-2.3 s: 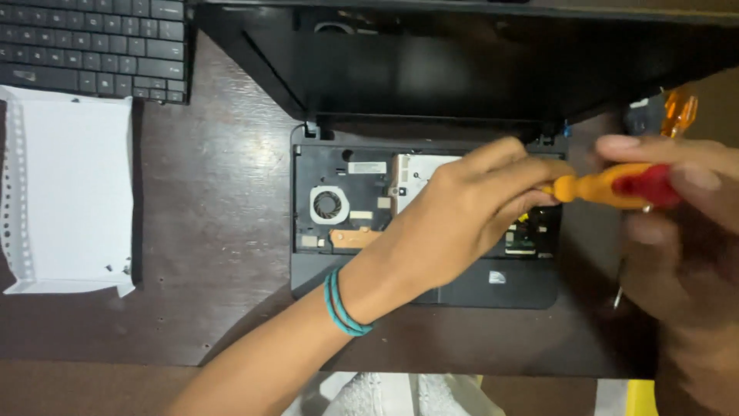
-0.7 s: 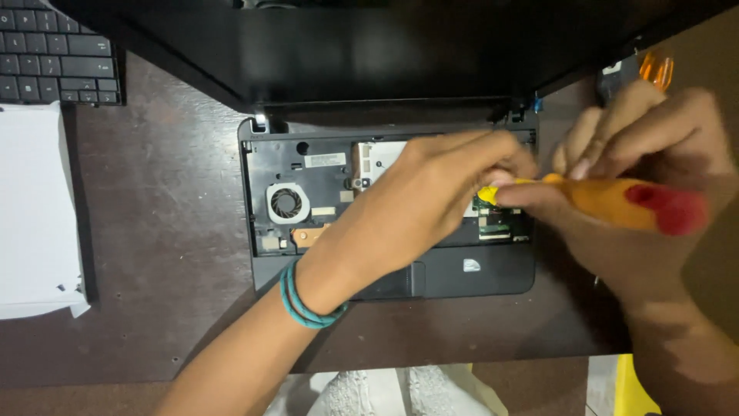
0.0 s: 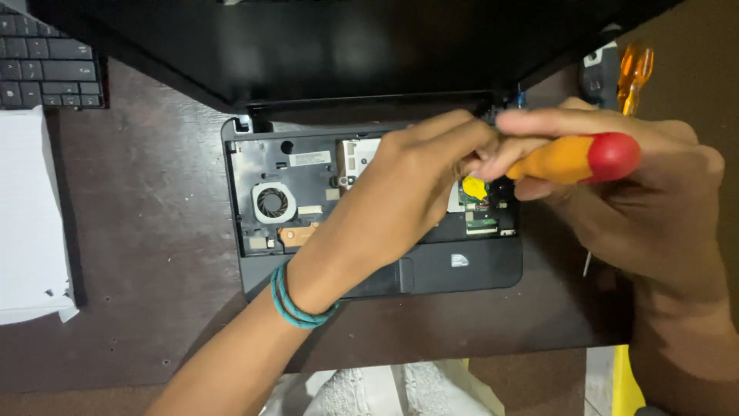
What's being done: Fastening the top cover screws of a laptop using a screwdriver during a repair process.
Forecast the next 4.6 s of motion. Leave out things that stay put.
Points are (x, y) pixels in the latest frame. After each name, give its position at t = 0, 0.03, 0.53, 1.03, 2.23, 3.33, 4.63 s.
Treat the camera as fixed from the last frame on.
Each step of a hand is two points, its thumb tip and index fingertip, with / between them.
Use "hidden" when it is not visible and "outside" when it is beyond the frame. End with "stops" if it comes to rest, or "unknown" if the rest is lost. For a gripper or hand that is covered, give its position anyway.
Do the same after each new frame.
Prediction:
orange screwdriver with red cap: (562, 159) (566, 156) (560, 157) (548, 184) outside (670, 233) (620, 164)
left hand: (449, 166)/(484, 173) (447, 166)/(483, 172) (182, 170)/(191, 151) outside (472, 165)/(466, 146) (462, 212)/(446, 193) (478, 205)/(495, 173)
right hand: (513, 168)/(505, 129) (509, 166)/(505, 133) (526, 182)/(554, 136) (506, 205)/(518, 166) outside (683, 241)/(617, 214) (561, 175)/(604, 131)

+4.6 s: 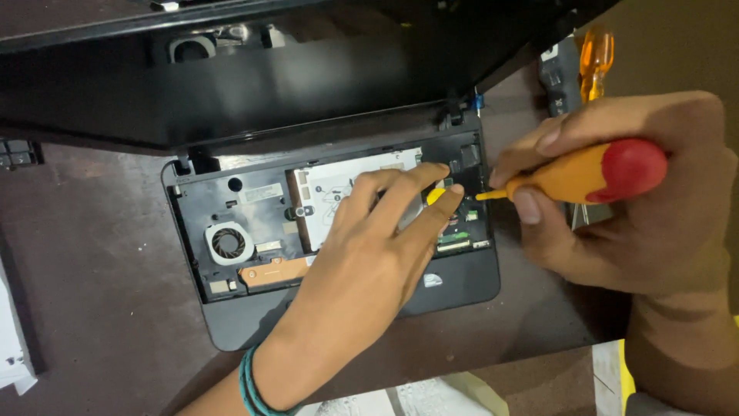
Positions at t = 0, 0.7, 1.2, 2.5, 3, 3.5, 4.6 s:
orange screwdriver with red cap: (577, 177) (565, 186) (516, 208) (543, 188) (575, 198) (578, 219) (541, 191)
left hand: (439, 226)/(452, 190) (440, 224)/(456, 186) (481, 210)/(490, 194) (476, 211)/(487, 195) (471, 214)/(474, 217) (476, 216)/(508, 204) (436, 209)/(505, 192)
right hand: (517, 193)/(557, 140) (500, 198)/(534, 154) (510, 229)/(509, 182) (598, 181)/(556, 152) (540, 206)/(523, 187) (605, 246)/(549, 206) (527, 235)/(546, 187)

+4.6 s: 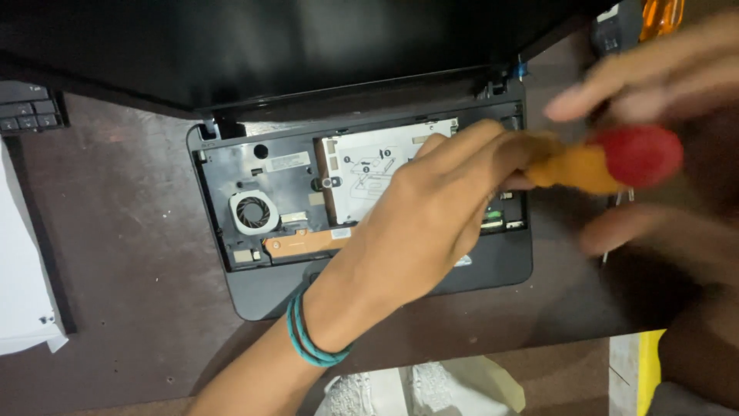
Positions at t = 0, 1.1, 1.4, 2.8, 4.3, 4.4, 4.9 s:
orange screwdriver with red cap: (587, 163) (644, 176) (647, 173) (716, 73) (660, 63) (659, 70) (663, 78)
left hand: (471, 179)/(552, 159) (458, 198)/(560, 163) (479, 194)/(562, 169) (475, 196)/(496, 179) unknown
right hand: (563, 213)/(588, 162) (592, 215)/(553, 168) (562, 190)/(590, 139) (635, 89)/(696, 38) (612, 85)/(641, 43) (611, 95)/(621, 72) (628, 93)/(634, 78)

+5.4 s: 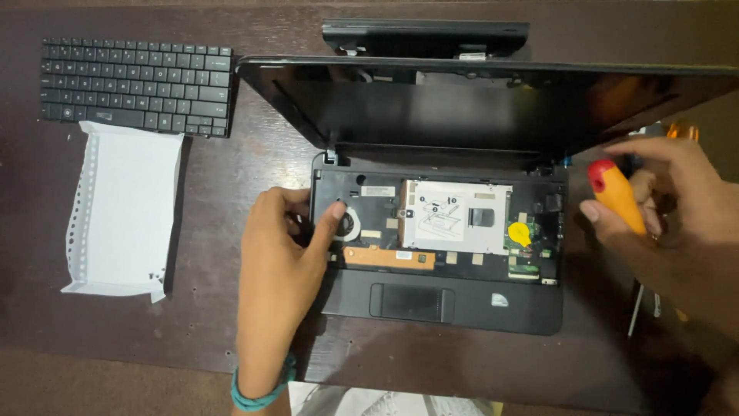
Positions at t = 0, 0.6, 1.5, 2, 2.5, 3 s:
orange screwdriver with red cap: (620, 201) (616, 206) (604, 203) (593, 201) (588, 198) (591, 194)
left hand: (336, 209)/(311, 205) (365, 224)/(317, 184) (392, 249)/(312, 181) (340, 225)/(302, 183) (329, 219)/(303, 181) (334, 223)/(309, 179)
right hand: (593, 206)/(609, 156) (590, 213)/(604, 175) (582, 210)/(603, 178) (580, 206)/(590, 170) (574, 211)/(586, 171) (581, 210)/(591, 177)

